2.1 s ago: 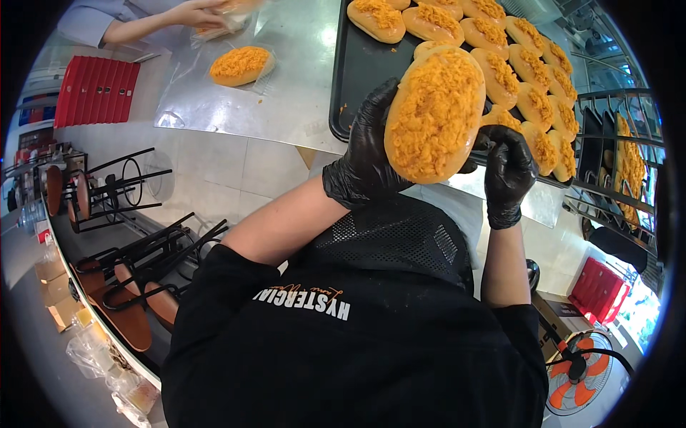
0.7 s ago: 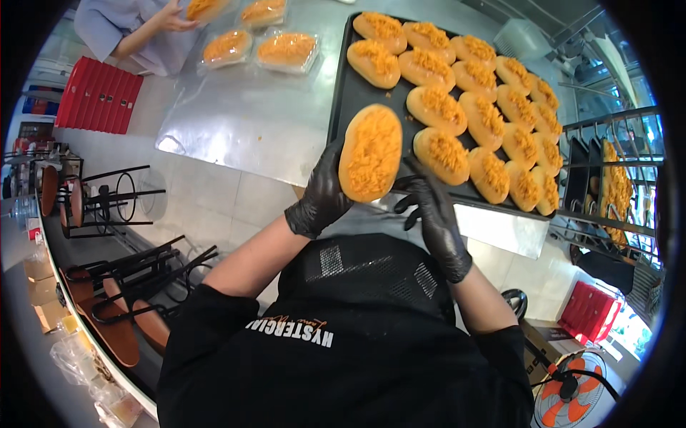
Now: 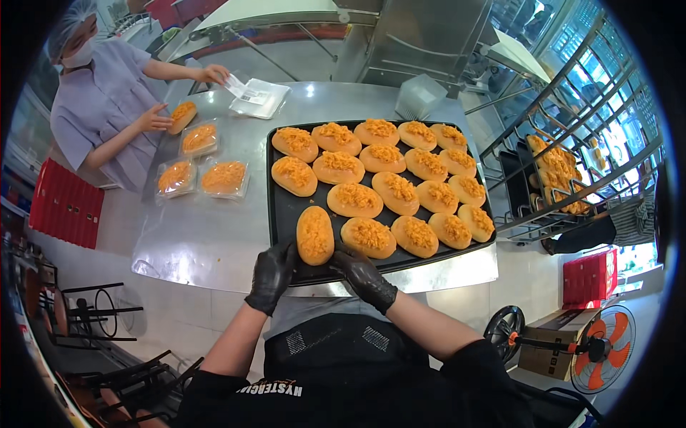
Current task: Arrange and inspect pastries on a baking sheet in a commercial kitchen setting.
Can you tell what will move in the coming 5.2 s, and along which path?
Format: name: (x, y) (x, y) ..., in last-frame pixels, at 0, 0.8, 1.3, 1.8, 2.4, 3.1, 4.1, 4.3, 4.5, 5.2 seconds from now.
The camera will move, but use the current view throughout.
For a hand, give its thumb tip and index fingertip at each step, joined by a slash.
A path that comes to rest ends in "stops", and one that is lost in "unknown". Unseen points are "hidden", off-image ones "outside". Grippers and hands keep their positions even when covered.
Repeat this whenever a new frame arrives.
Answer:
oval bun with orange floss topping: (315, 235) (313, 228) (313, 228) (313, 228) (313, 228) (315, 229) (259, 279) (273, 277) (273, 280) (294, 301)
clear plastic bun tray: hidden hidden hidden (411, 103) (268, 249) (238, 282) (267, 293) (274, 297) (276, 300) (294, 299)
left hand: (290, 253)/(289, 244) (261, 274)/(261, 271) (265, 268)/(266, 266) (262, 268)/(265, 264) (233, 254)/(234, 234) (222, 280)/(216, 258) (251, 276)/(250, 256) (258, 275)/(259, 256) (258, 271)/(262, 256) (270, 289)/(276, 273)
right hand: (329, 261)/(324, 252) (416, 96)/(424, 99) (418, 99)/(420, 104) (417, 95)/(419, 96) (307, 278)/(290, 274) (310, 237)/(329, 188) (271, 298)/(253, 235) (284, 296)/(265, 240) (286, 295)/(264, 240) (315, 280)/(315, 269)

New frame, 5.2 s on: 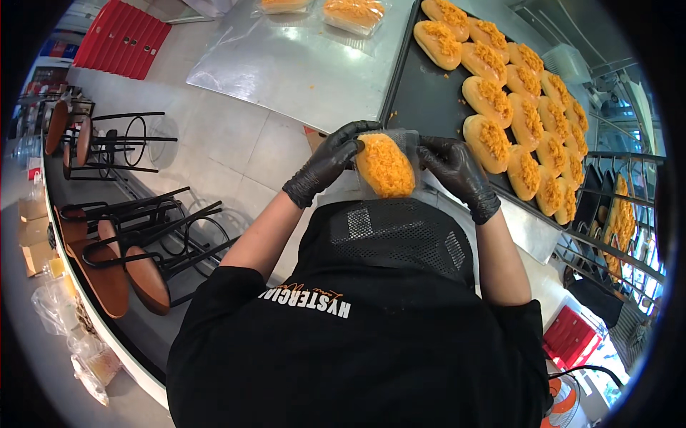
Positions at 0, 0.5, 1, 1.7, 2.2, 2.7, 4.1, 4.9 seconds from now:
oval bun with orange floss topping: (386, 166) (359, 131) (251, 46) (272, 38) stops
clear plastic bun tray: (390, 163) (364, 128) (255, 50) (277, 43) stops
oval bun with orange floss topping: (487, 143) (487, 143) (487, 143) (487, 143) (477, 138) (445, 115) (433, 124) (443, 121)
left hand: (363, 140)/(373, 128) (319, 109)/(333, 97) (237, 59)/(238, 56) (378, 113)/(381, 94) (429, 133)/(435, 114) (414, 108)/(419, 97) (409, 132)/(410, 131) (418, 113)/(417, 106)
right hand: (422, 154)/(421, 144) (425, 149)/(419, 140) (465, 173)/(465, 172) (482, 173)/(485, 170) (481, 168)/(483, 168) (446, 161)/(449, 158) (438, 165)/(436, 156) (479, 155)/(480, 150)

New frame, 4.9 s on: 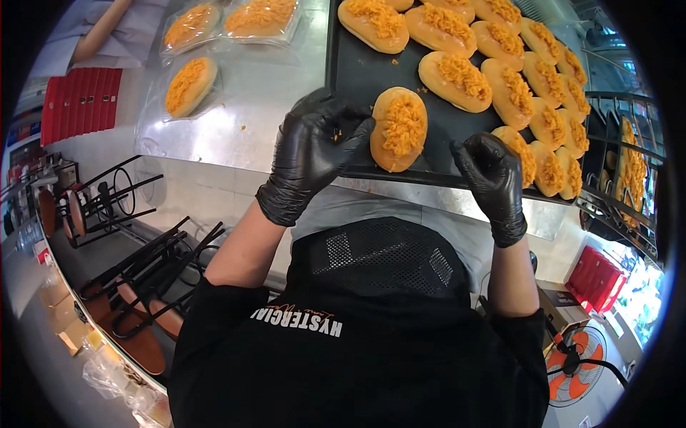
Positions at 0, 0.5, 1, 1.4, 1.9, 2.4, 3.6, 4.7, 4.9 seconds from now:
left hand: (365, 130)/(363, 120) (395, 115)/(395, 97) (385, 113)/(392, 96) (391, 114)/(394, 99) (389, 106)/(388, 94) (400, 105)/(400, 89) (375, 114)/(385, 92) (390, 114)/(391, 103) (386, 120)/(395, 107)
right hand: (454, 154)/(457, 145) (436, 124)/(436, 113) (442, 121)/(442, 111) (428, 116)/(427, 106) (428, 115)/(426, 103) (430, 115)/(429, 106) (435, 122)/(434, 107) (433, 131)/(431, 113) (433, 137)/(432, 118)

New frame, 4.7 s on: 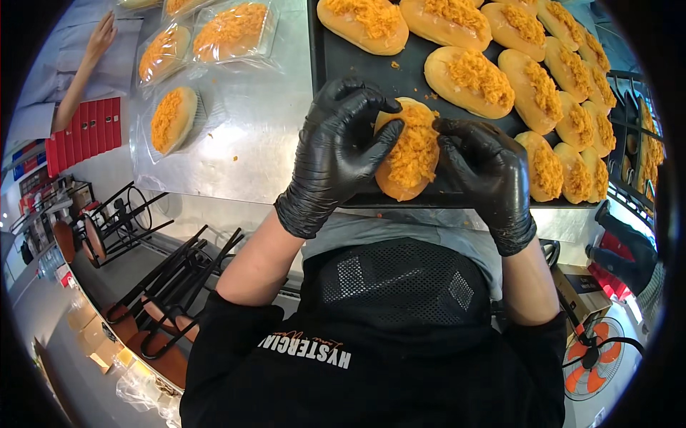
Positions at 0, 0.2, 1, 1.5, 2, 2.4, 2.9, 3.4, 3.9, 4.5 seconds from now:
left hand: (395, 134)/(396, 121) (392, 141)/(401, 126) (386, 174)/(394, 165) (393, 179)/(396, 163) (398, 170)/(401, 155) (398, 175)/(403, 159) (400, 176)/(409, 158) (396, 178)/(406, 156) (398, 170)/(405, 134) (400, 161)/(398, 142)
right hand: (448, 150)/(444, 129) (448, 157)/(445, 134) (425, 183)/(419, 163) (428, 187)/(429, 170) (441, 176)/(449, 162) (432, 175)/(441, 162) (437, 178)/(446, 172) (431, 175)/(446, 187) (448, 170)/(454, 161) (452, 176)/(451, 160)

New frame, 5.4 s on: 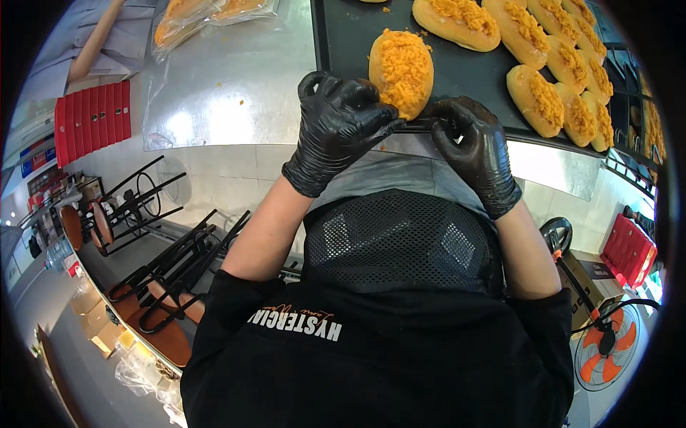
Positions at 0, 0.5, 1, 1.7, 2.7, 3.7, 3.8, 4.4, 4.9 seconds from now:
left hand: (389, 121)/(387, 110) (388, 113)/(387, 96) (393, 107)/(395, 90) (384, 98)/(382, 82) (371, 100)/(373, 79) (387, 106)/(383, 85) (389, 105)/(384, 84) (398, 115)/(401, 86) (384, 103)/(388, 79)
right hand: (434, 129)/(435, 114) (421, 117)/(431, 117) (422, 116)/(431, 116) (431, 104)/(434, 89) (424, 111)/(430, 94) (421, 112)/(424, 83) (419, 110)/(422, 79) (420, 104)/(423, 69) (438, 101)/(438, 84)

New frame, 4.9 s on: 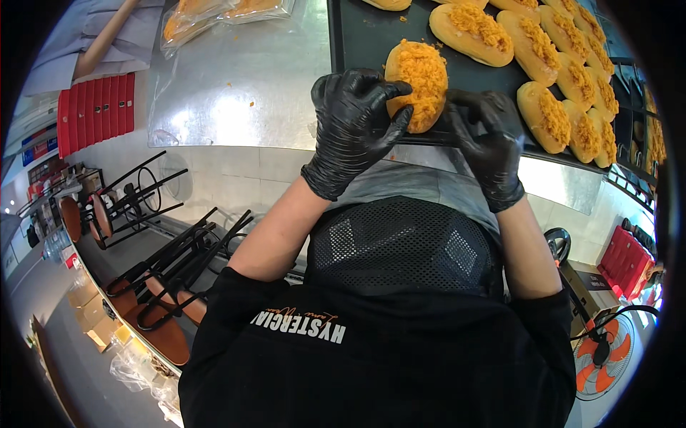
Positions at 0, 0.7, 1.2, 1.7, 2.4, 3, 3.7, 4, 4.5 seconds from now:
left hand: (396, 114)/(402, 91) (394, 91)/(391, 72) (403, 105)/(398, 85) (392, 105)/(388, 95) (403, 94)/(400, 81) (415, 96)/(409, 82) (408, 92)/(408, 73) (394, 78)/(397, 60) (402, 62)/(407, 47)
right hand: (449, 115)/(451, 98) (446, 81)/(448, 69) (426, 102)/(426, 86) (441, 105)/(436, 82) (456, 100)/(457, 87) (454, 92)/(453, 72) (440, 89)/(438, 68) (445, 96)/(443, 72) (442, 77)/(438, 56)

